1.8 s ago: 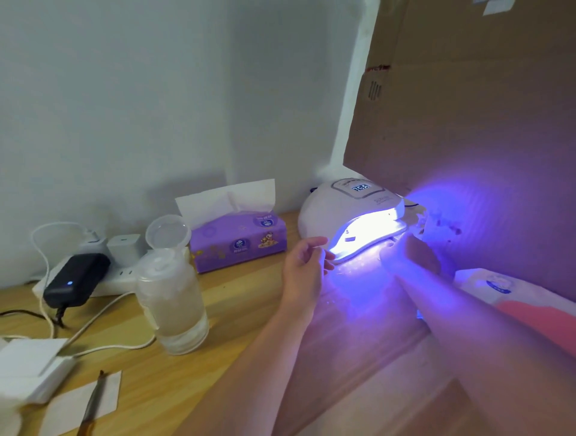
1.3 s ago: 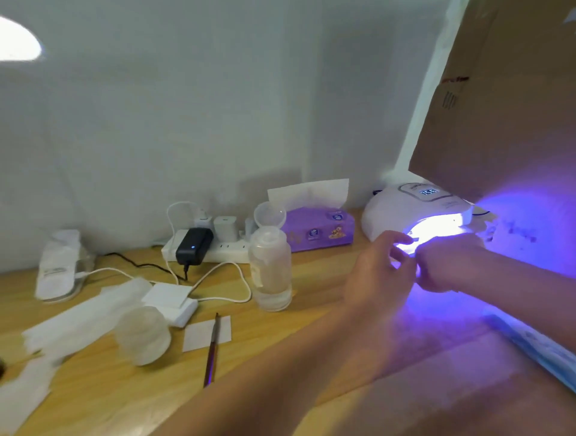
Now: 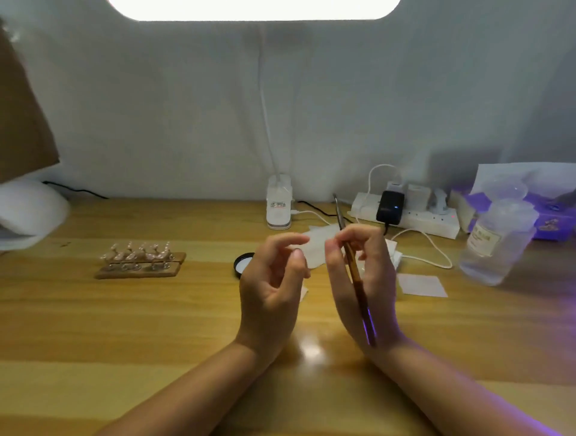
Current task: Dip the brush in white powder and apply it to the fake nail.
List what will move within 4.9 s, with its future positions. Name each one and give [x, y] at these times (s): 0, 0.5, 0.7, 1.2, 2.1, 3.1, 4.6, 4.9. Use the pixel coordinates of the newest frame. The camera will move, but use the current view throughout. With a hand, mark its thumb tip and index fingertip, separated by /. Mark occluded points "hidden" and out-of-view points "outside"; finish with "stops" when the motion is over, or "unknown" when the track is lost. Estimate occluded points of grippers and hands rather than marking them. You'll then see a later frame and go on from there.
thin brown nail brush: [355, 272] [346, 287] [346, 286] [354, 286] [436, 215] [418, 226] [450, 215] [446, 217]
wooden nail display base: [137, 272] [137, 272] [137, 272] [154, 281] [388, 307] [387, 306] stops
pink fake nail on metal holder: [107, 263] [107, 263] [107, 263] [118, 278] [358, 294] [356, 292] stops
pink fake nail on metal holder: [122, 262] [122, 262] [122, 262] [135, 274] [373, 295] [370, 292] stops
left hand: [306, 248]/[311, 241] [151, 257]/[141, 184] [119, 287]/[85, 221] [130, 298]/[124, 282] [368, 311]/[362, 293] [370, 303]/[362, 291] [360, 293]/[365, 286] [367, 295]/[369, 286]
right hand: [323, 241]/[334, 239] [311, 258]/[317, 257] [313, 259]/[317, 256] [320, 254]/[327, 250] [387, 211]/[400, 222] [381, 209]/[395, 236] [412, 206]/[426, 224] [409, 208]/[425, 226]

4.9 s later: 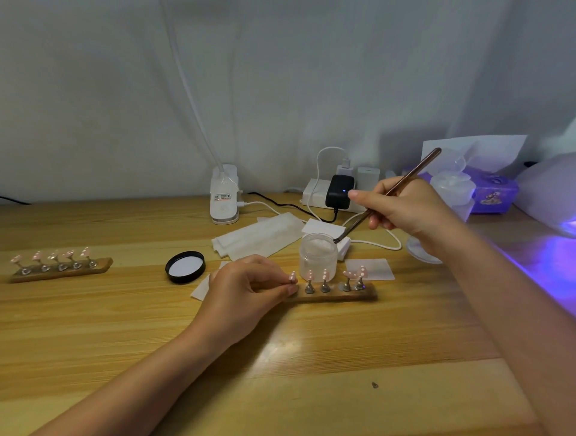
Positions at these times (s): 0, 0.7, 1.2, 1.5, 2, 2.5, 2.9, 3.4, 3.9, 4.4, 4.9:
thin brown nail brush: [388, 195] [399, 312] [382, 306] [381, 304] [395, 303] [379, 302] [383, 300] [395, 300] [391, 301] [386, 299] [392, 294]
left hand: [305, 286]/[308, 276] [295, 282]/[300, 273] stops
right hand: [348, 188]/[364, 206] [347, 257]/[329, 289] [346, 257]/[319, 287] [344, 256]/[317, 285] [353, 255]/[328, 294] [343, 254]/[318, 282] [343, 254]/[321, 291] [357, 255]/[331, 288] [349, 251]/[324, 283] [343, 253]/[322, 285] [351, 245]/[328, 279]

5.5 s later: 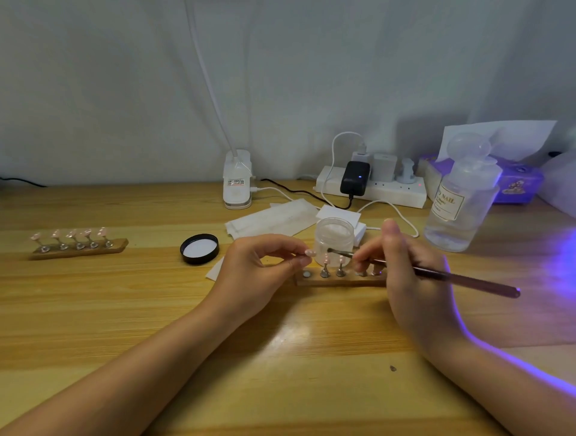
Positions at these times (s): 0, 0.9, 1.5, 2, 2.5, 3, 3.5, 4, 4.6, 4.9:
thin brown nail brush: [423, 271] [409, 279] [409, 281] [421, 287] [402, 284] [405, 283] [419, 283] [409, 279] stops
right hand: [384, 225]/[354, 263] [371, 233]/[341, 268] [359, 240]/[341, 266] [362, 242]/[345, 279] [355, 240]/[337, 270] [366, 235]/[342, 265] [371, 234]/[345, 275] [366, 234]/[340, 270] [366, 238]/[340, 276] [368, 235]/[339, 269]

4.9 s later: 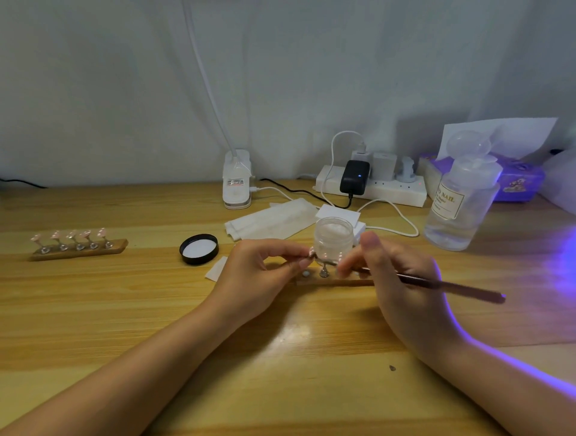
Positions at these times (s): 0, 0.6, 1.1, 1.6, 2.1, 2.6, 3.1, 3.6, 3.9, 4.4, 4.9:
right hand: [366, 234]/[338, 269] [363, 227]/[337, 263] [369, 235]/[339, 272] [358, 235]/[334, 270] [370, 234]/[340, 269] [362, 238]/[335, 274] [367, 233]/[341, 270] [358, 231]/[341, 272] [353, 234]/[340, 274] [368, 235]/[337, 264] [367, 233]/[334, 270]

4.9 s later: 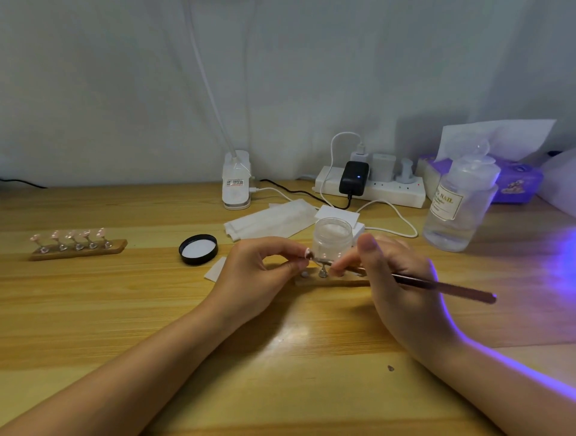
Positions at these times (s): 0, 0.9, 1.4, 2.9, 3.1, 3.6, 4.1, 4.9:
thin brown nail brush: [402, 280] [408, 279] [385, 270] [431, 228] [395, 179] [372, 180] [428, 187] [413, 286]
pink fake nail on metal holder: [307, 256] [307, 253] [307, 267] stops
pink fake nail on metal holder: [323, 269] [323, 269] [323, 269] [316, 253] [314, 250] [310, 244] stops
left hand: [309, 261]/[320, 248] [310, 258]/[319, 248] [314, 267]/[313, 242] [328, 260]/[327, 244] [323, 258]/[324, 242] [315, 252]/[318, 236] [312, 251]/[319, 234] [312, 251]/[321, 232]
right hand: [366, 233]/[333, 270] [361, 238]/[344, 253] [326, 250]/[335, 244] [385, 188]/[355, 186] [342, 172]/[345, 189] [333, 171]/[349, 194] [388, 166]/[389, 195] [382, 232]/[338, 261]

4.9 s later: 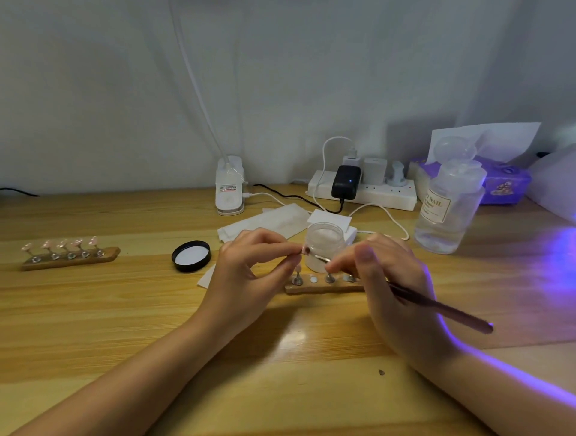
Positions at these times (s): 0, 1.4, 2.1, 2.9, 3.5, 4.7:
left hand: [303, 257]/[311, 238] [301, 263]/[313, 244] [302, 260]/[312, 242] [304, 261]/[312, 240] [304, 260]/[311, 247] [305, 260]/[310, 250]
right hand: [369, 239]/[328, 267] [369, 240]/[332, 275] [361, 240]/[324, 277] [365, 240]/[334, 277] [360, 242]/[326, 273] [362, 240]/[328, 268]

